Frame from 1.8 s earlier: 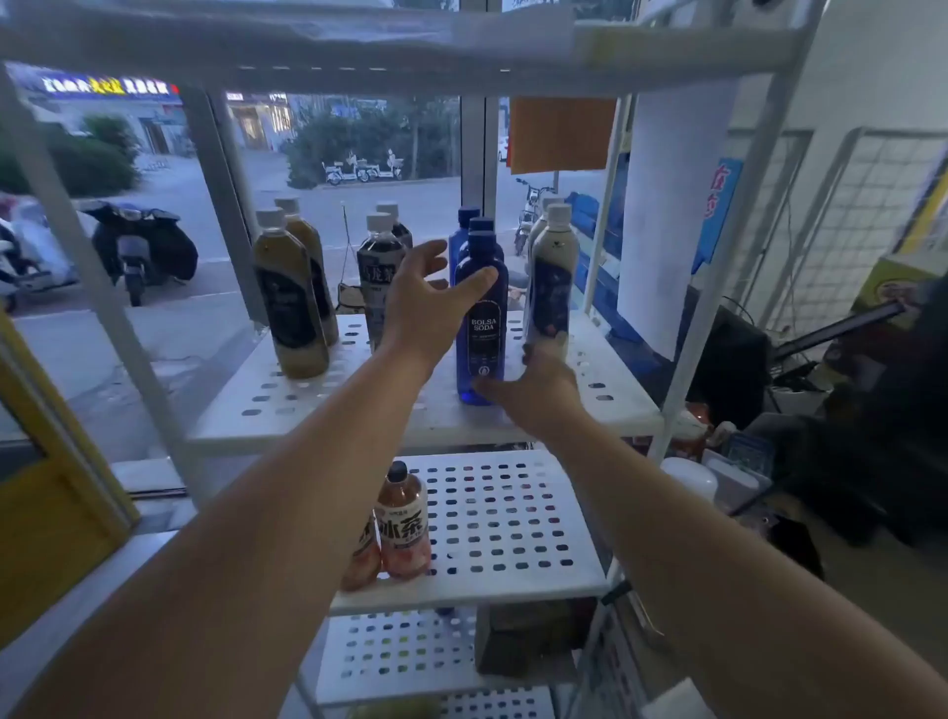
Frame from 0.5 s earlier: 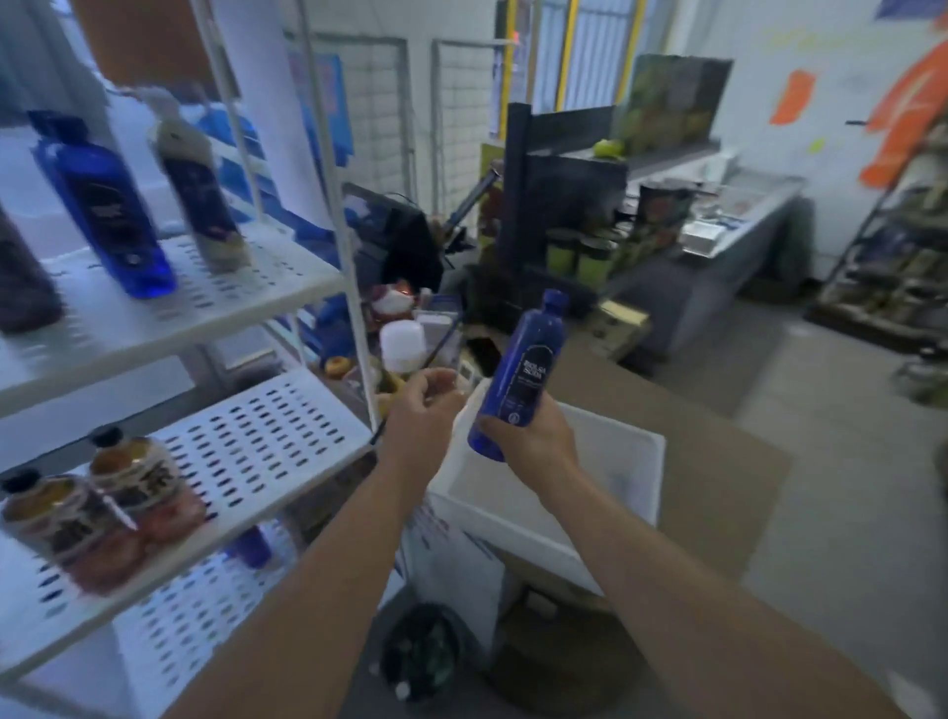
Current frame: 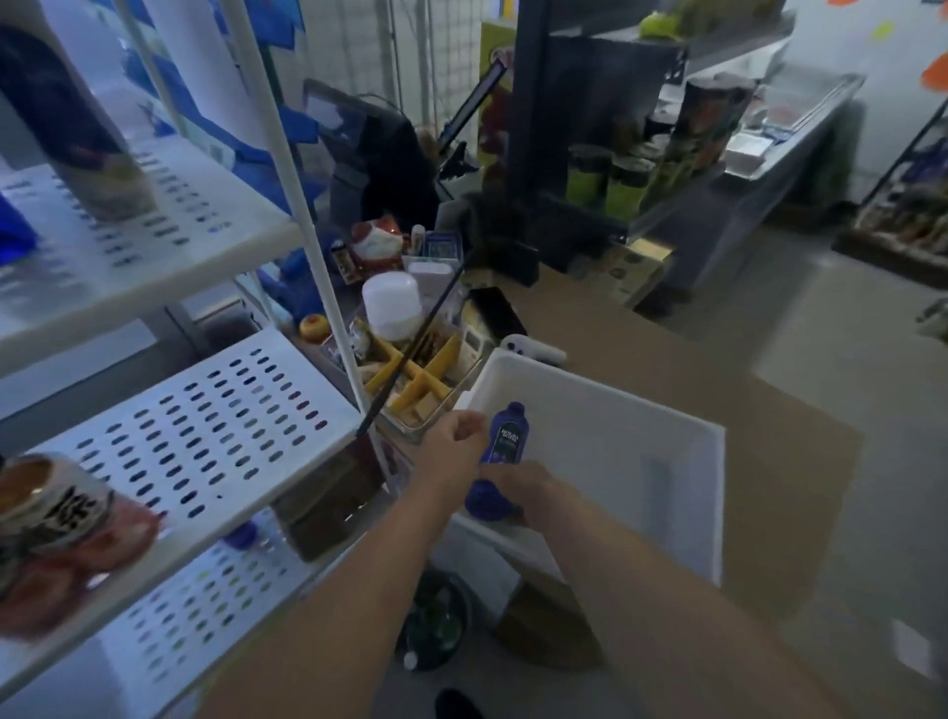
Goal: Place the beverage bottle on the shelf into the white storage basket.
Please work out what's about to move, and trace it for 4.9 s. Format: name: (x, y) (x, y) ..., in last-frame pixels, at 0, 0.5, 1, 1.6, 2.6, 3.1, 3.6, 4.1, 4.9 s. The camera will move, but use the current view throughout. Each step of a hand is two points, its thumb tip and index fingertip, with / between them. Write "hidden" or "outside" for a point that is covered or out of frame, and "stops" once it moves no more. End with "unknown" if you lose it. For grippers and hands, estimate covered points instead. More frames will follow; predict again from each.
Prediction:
blue soda bottle: (12, 230) (12, 230) (12, 230) outside (575, 429) (523, 457) hidden hidden hidden
left hand: (484, 430)/(486, 417) (380, 382)/(382, 362) outside outside (573, 434)/(559, 397) (498, 433)/(500, 411) (148, 336)/(129, 311) outside outside
right hand: (467, 471)/(492, 478) (415, 360)/(428, 372) outside outside (551, 461)/(575, 453) (498, 443)/(520, 463) (146, 333)/(155, 308) outside outside

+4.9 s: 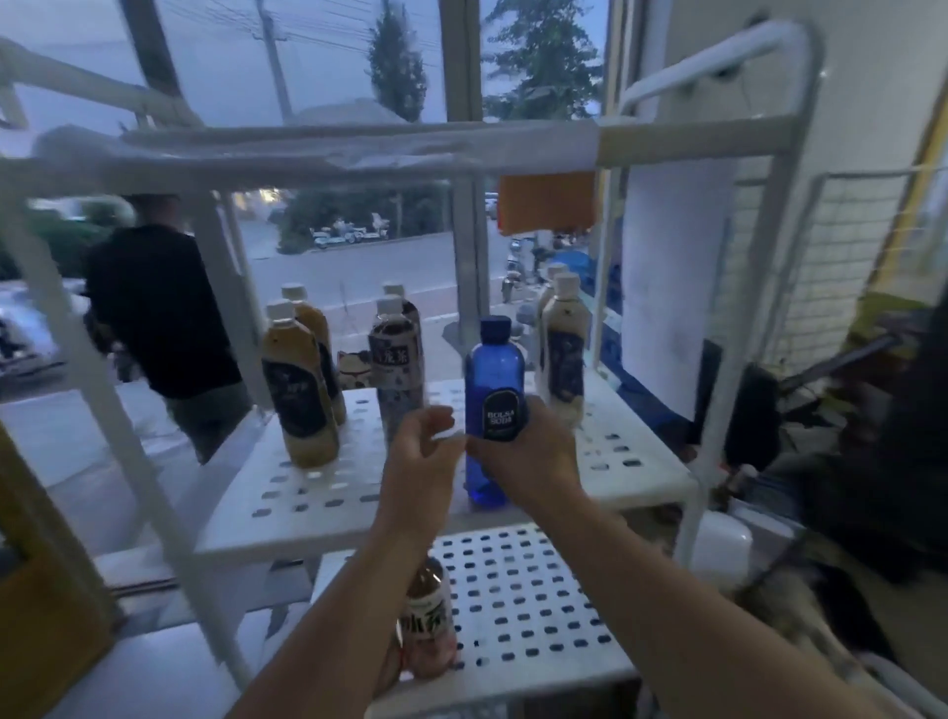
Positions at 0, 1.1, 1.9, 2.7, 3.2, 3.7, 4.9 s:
blue soda bottle: (496, 411) outside hidden hidden outside stops
cream bottle with blue label: (563, 353) (563, 353) (563, 353) (591, 400) outside outside hidden
cream bottle with blue label: (545, 311) (545, 311) (545, 311) (545, 311) (545, 311) hidden (553, 339)
left hand: (459, 433)/(452, 409) outside (519, 464)/(521, 440) (593, 441)/(567, 407) outside outside (516, 392)/(517, 369)
right hand: (458, 441)/(496, 418) outside (545, 391)/(587, 379) (568, 455)/(596, 438) outside outside (529, 358)/(552, 343)

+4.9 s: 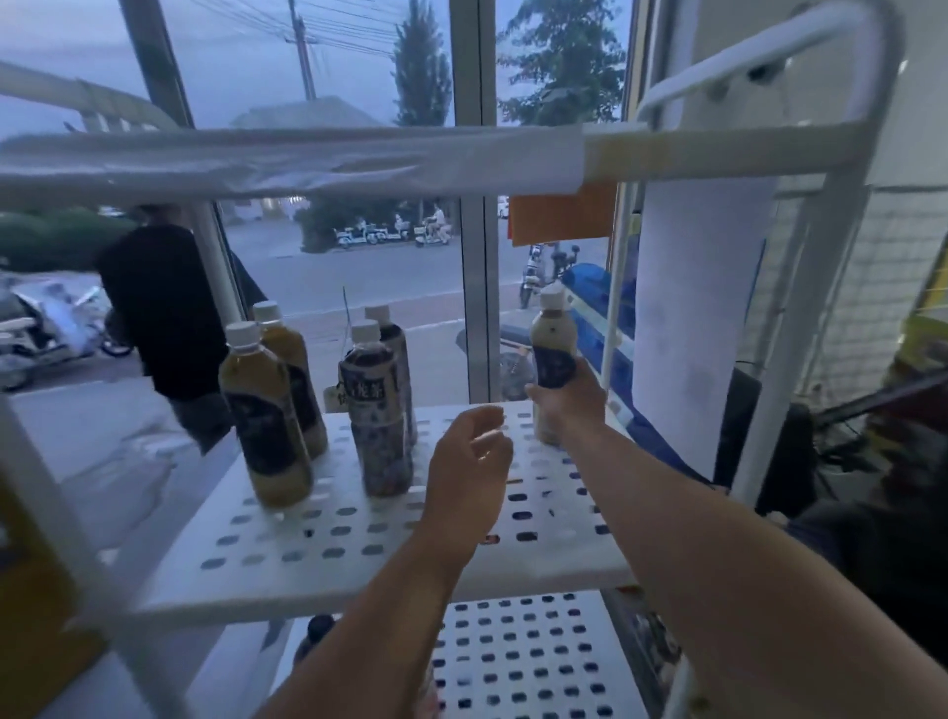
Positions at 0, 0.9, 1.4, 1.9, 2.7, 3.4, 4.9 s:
cream bottle with blue label: (554, 365) outside outside hidden hidden hidden hidden
dark oolong tea bottle: (376, 411) (376, 411) (376, 411) (376, 411) (378, 402) outside hidden
left hand: (501, 435)/(503, 408) outside outside (674, 614)/(688, 603) (312, 453)/(307, 431) outside (222, 465)/(218, 457)
right hand: (525, 387)/(552, 371) outside outside (676, 621)/(678, 624) (343, 437)/(382, 419) outside (274, 443)/(291, 431)

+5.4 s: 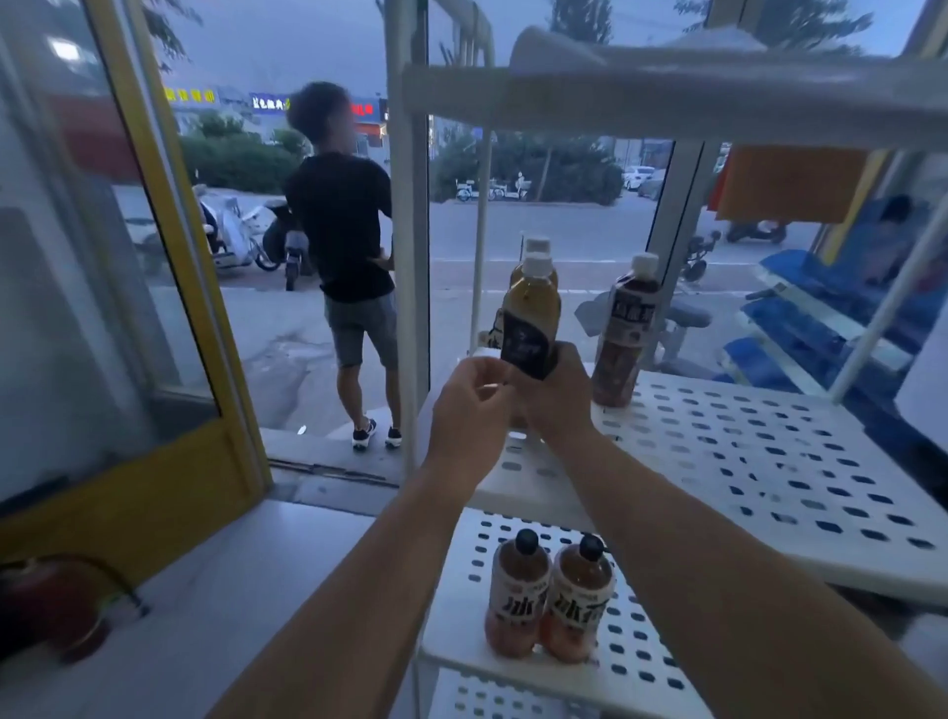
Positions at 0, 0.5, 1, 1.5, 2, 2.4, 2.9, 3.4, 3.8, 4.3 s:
yellow bottle with navy label: (529, 338) (802, 456) outside outside hidden hidden hidden hidden outside outside
dark oolong tea bottle: (627, 332) (627, 332) (627, 332) (627, 332) (627, 332) (627, 332) (625, 325) (844, 393) outside outside
left hand: (517, 379)/(515, 369) (795, 449)/(784, 445) outside outside outside (595, 396)/(605, 384) (599, 378)/(606, 364) (804, 450)/(797, 420) outside outside
right hand: (503, 369)/(532, 356) (792, 506)/(818, 469) outside outside (931, 549)/(930, 568) (602, 384)/(635, 375) (585, 363)/(625, 353) (768, 465)/(821, 439) outside outside

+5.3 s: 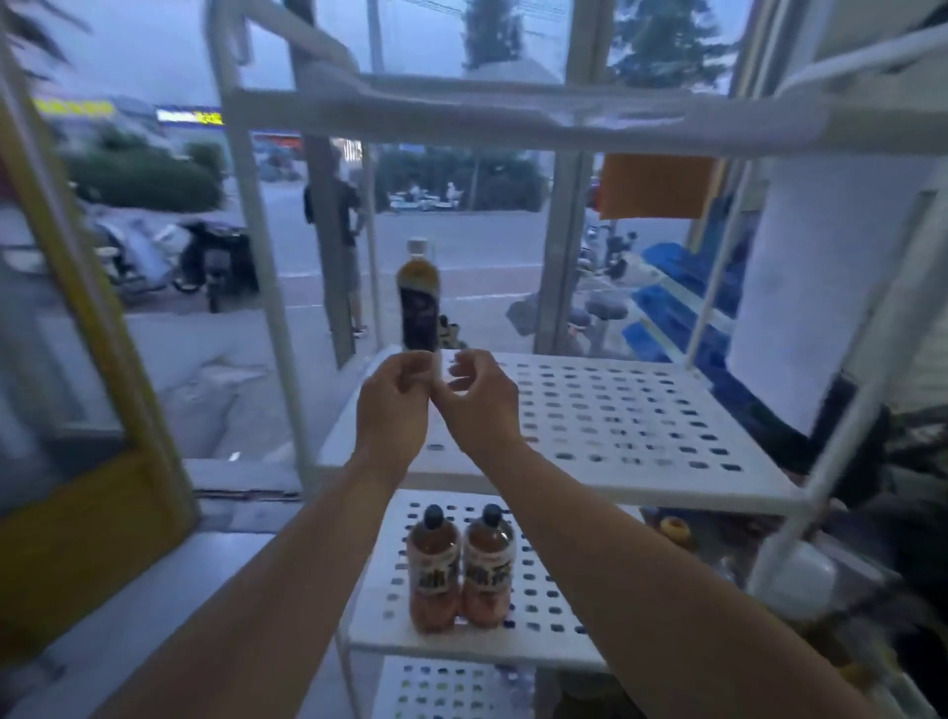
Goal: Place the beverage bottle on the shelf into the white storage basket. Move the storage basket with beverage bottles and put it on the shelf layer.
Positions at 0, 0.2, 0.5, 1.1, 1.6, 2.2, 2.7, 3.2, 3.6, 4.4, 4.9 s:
yellow bottle with navy label: (419, 304) (419, 304) (420, 310) (643, 388) outside outside hidden hidden hidden hidden hidden
left hand: (425, 379)/(437, 357) (373, 379)/(382, 355) (368, 384)/(372, 363) (593, 428)/(603, 411) outside outside outside outside unknown
right hand: (425, 379)/(449, 366) (394, 352)/(442, 330) (395, 345)/(426, 333) (586, 434)/(627, 421) outside outside outside unknown

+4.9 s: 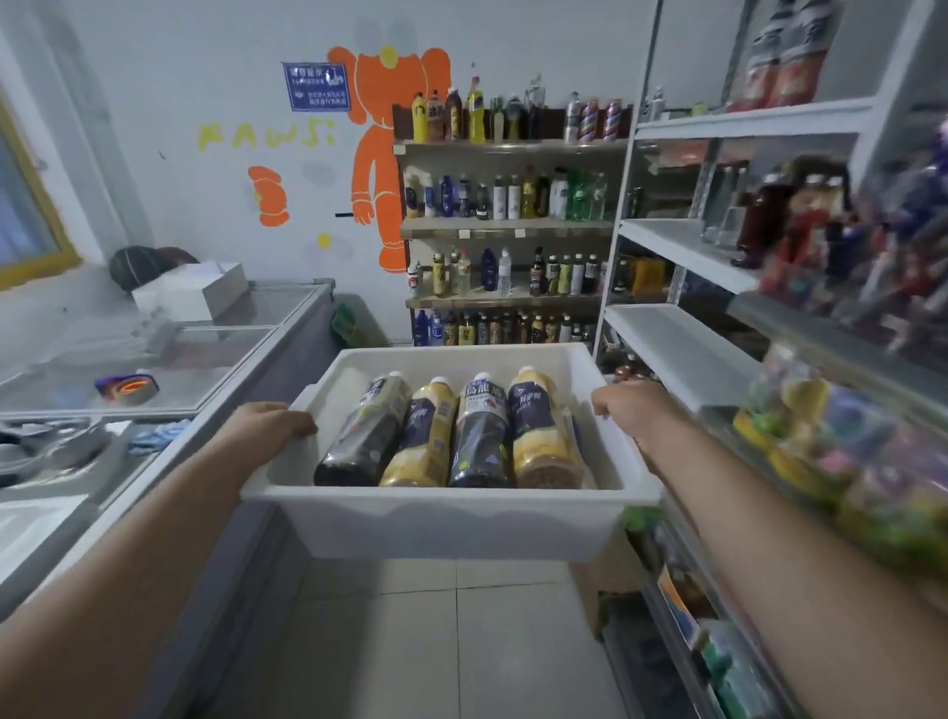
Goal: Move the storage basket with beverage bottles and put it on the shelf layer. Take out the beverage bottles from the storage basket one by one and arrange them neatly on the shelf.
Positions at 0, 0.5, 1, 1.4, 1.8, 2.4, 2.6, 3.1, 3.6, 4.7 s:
yellow bottle with navy label: (541, 430) (541, 430) (541, 430) (541, 430) (541, 430) (541, 430) (701, 346) (669, 304) (548, 242) (474, 208)
white plastic storage basket: (453, 448) (467, 305) (546, 288) (636, 305) (684, 335) (686, 344) (686, 344) (686, 344) (686, 344) hidden
left hand: (313, 426)/(312, 430) (402, 295)/(400, 293) (504, 272)/(504, 273) (603, 285)/(599, 288) (660, 305)/(658, 308) (673, 307)/(673, 302) (681, 320)/(687, 320) (652, 298)/(655, 293) (538, 249)/(540, 247) (470, 212)/(470, 211)
right hand: (594, 405)/(599, 411) (544, 296)/(546, 295) (601, 292)/(601, 293) (681, 313)/(679, 314) (723, 347)/(724, 351) (705, 334)/(719, 342) (694, 338)/(710, 349) (660, 297)/(669, 307) (538, 244)/(543, 246) (470, 216)/(473, 210)

